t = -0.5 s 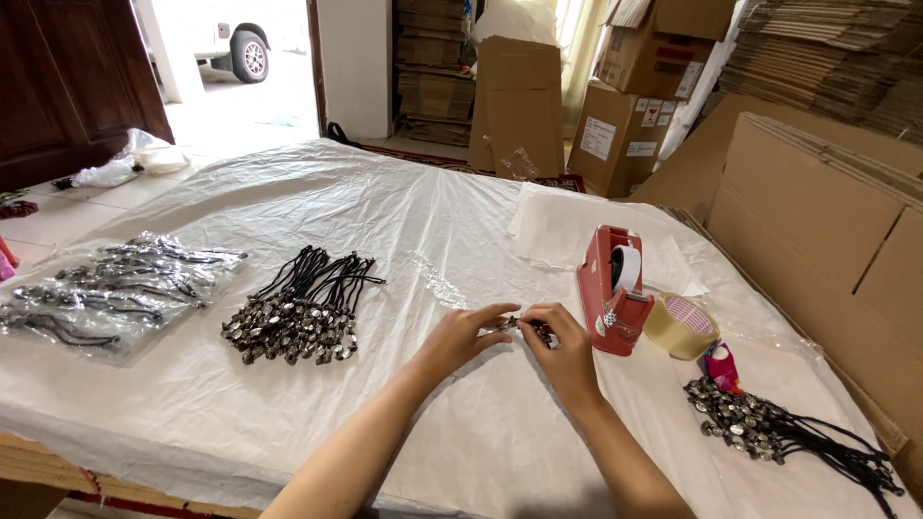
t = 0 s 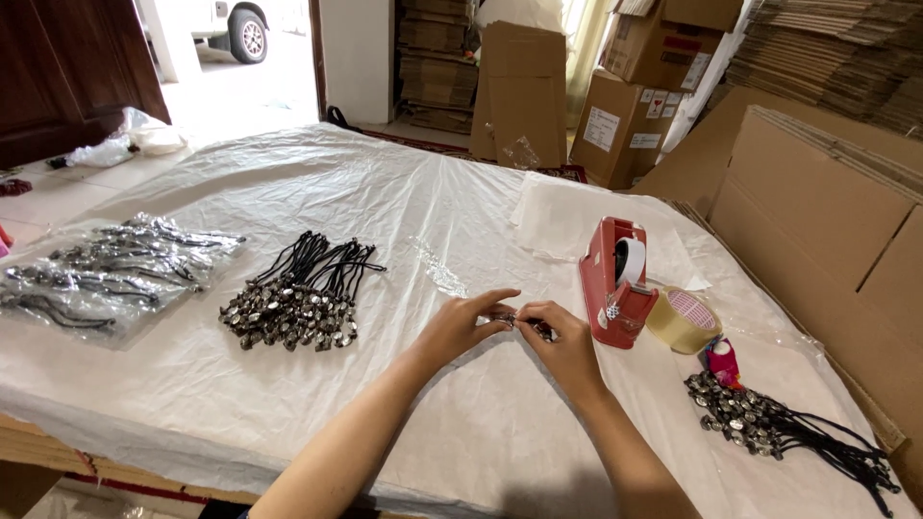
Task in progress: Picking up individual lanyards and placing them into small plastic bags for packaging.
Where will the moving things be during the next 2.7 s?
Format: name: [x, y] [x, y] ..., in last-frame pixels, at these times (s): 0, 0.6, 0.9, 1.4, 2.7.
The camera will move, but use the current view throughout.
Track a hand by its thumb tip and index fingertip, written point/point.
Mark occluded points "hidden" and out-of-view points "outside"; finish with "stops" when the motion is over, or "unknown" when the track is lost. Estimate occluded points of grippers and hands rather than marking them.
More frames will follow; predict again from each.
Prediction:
left hand: [509, 331]/[520, 292] [510, 335]/[523, 294] [504, 319]/[515, 289] [507, 324]/[515, 293] [504, 331]/[508, 316]

